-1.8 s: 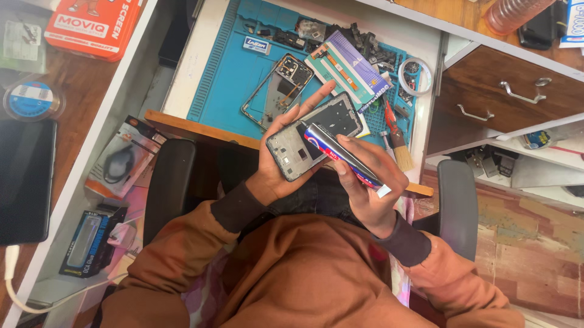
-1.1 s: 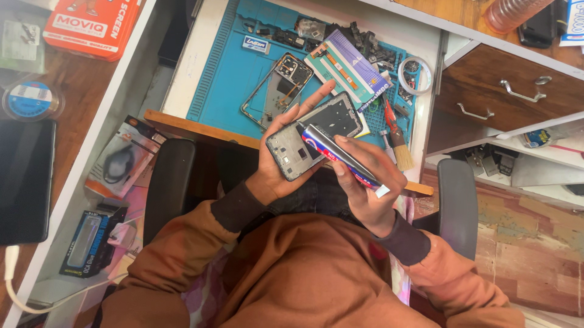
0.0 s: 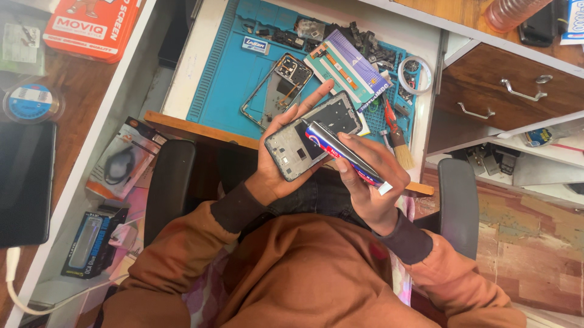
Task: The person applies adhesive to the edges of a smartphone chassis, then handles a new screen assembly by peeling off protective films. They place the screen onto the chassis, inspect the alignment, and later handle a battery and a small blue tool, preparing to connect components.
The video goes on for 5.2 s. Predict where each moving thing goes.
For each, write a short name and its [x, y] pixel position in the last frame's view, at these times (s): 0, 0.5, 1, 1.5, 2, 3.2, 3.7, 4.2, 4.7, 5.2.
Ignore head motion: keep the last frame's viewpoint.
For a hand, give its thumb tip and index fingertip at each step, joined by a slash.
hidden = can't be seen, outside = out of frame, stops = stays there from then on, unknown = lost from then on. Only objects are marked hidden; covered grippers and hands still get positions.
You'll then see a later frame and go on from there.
black, red and blue adhesive tube: [347, 156] [349, 154] [351, 154] [348, 156] [347, 158] [354, 152] [354, 154] [352, 154] [356, 151] [359, 150]
right hand: [339, 160]/[347, 137] [341, 156]/[349, 135] [343, 155]/[351, 133] [340, 160]/[349, 136] [339, 161]/[348, 137] [346, 152]/[355, 131] [346, 155]/[355, 133] [345, 158]/[352, 134] [348, 150]/[357, 130] [351, 149]/[359, 129]

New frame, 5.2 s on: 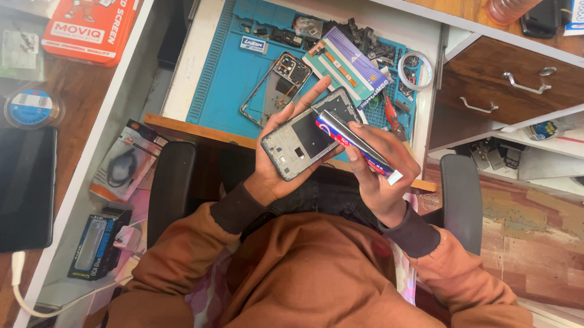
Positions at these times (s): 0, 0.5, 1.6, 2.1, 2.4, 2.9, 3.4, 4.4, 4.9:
black, red and blue adhesive tube: [357, 147] [358, 147] [361, 144] [359, 145] [361, 144] [360, 144] [365, 140] stops
right hand: [349, 146]/[356, 126] [350, 147]/[358, 126] [353, 143]/[361, 122] [351, 147]/[360, 124] [352, 144]/[362, 122] [353, 143]/[363, 122] [356, 139]/[366, 118] [359, 141]/[369, 120] [362, 139]/[371, 118]

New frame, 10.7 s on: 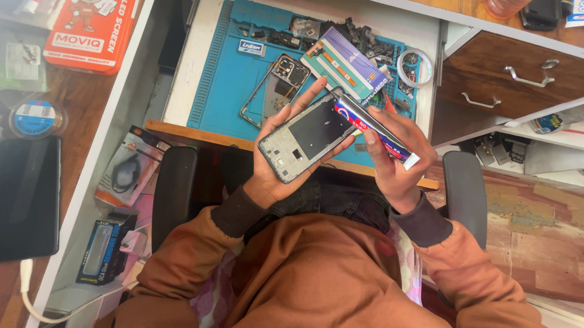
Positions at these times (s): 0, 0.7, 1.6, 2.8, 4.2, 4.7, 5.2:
grey and black phone chassis: [308, 135] [308, 135] [306, 135] [304, 137] [317, 158] [314, 155] [313, 155]
black, red and blue adhesive tube: [375, 131] [381, 127] [380, 127] [391, 128] [374, 146] stops
left hand: [286, 103]/[323, 78] [286, 102]/[323, 78] [284, 104]/[323, 78] [287, 119]/[305, 74] [304, 113]/[337, 93] [300, 109]/[332, 89] [300, 110]/[333, 89]
right hand: [365, 132]/[377, 111] [371, 126]/[382, 106] [373, 127]/[381, 106] [386, 126]/[394, 107] [367, 150]/[378, 125] stops

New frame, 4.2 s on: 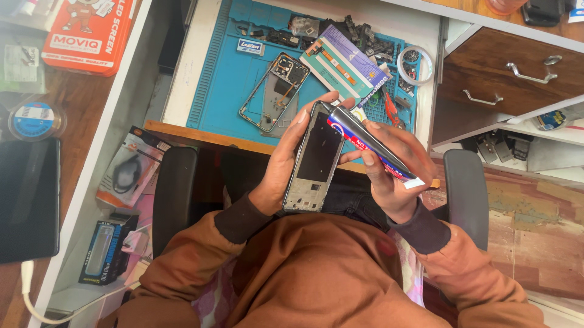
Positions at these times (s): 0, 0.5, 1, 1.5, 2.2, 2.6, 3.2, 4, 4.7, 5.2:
grey and black phone chassis: [315, 158] [312, 155] [311, 155] [309, 156] [312, 155] [309, 155] [283, 137] [229, 115] [238, 117] [238, 117]
black, red and blue adhesive tube: [372, 146] [372, 144] [373, 145] [379, 146] [377, 147] [384, 143] [419, 102] [383, 88] [328, 124] [331, 156]
left hand: [302, 112]/[335, 92] [297, 109]/[330, 88] [298, 109]/[330, 88] [295, 110]/[329, 87] [298, 111]/[332, 88] [292, 108]/[325, 85] [255, 81]/[301, 65] [220, 76]/[220, 76] [285, 120]/[277, 78] [341, 170]/[340, 142]
right hand: [365, 149]/[376, 124] [365, 149]/[375, 126] [365, 148]/[375, 124] [372, 147]/[380, 125] [369, 148]/[378, 126] [378, 143]/[386, 124] [463, 105]/[418, 89] [386, 106]/[377, 93] [335, 147]/[334, 121] [327, 136]/[325, 124]

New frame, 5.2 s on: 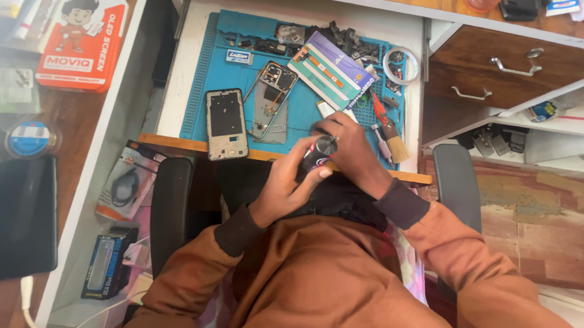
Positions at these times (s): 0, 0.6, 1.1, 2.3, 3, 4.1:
black, red and blue adhesive tube: [316, 157] [313, 158] [304, 147] [305, 151] [305, 150] [234, 48]
small black tube cap: hidden hidden [354, 114] [340, 123] [338, 125] [261, 35]
left hand: [327, 169]/[324, 142] [325, 166]/[324, 140] [318, 154]/[314, 131] [318, 157]/[315, 134] [319, 157]/[316, 134] [241, 60]/[242, 28]
right hand: [313, 138]/[310, 126] [306, 153]/[299, 144] [348, 124]/[347, 108] [353, 113]/[339, 124] [351, 115]/[338, 123] [328, 87]/[343, 55]

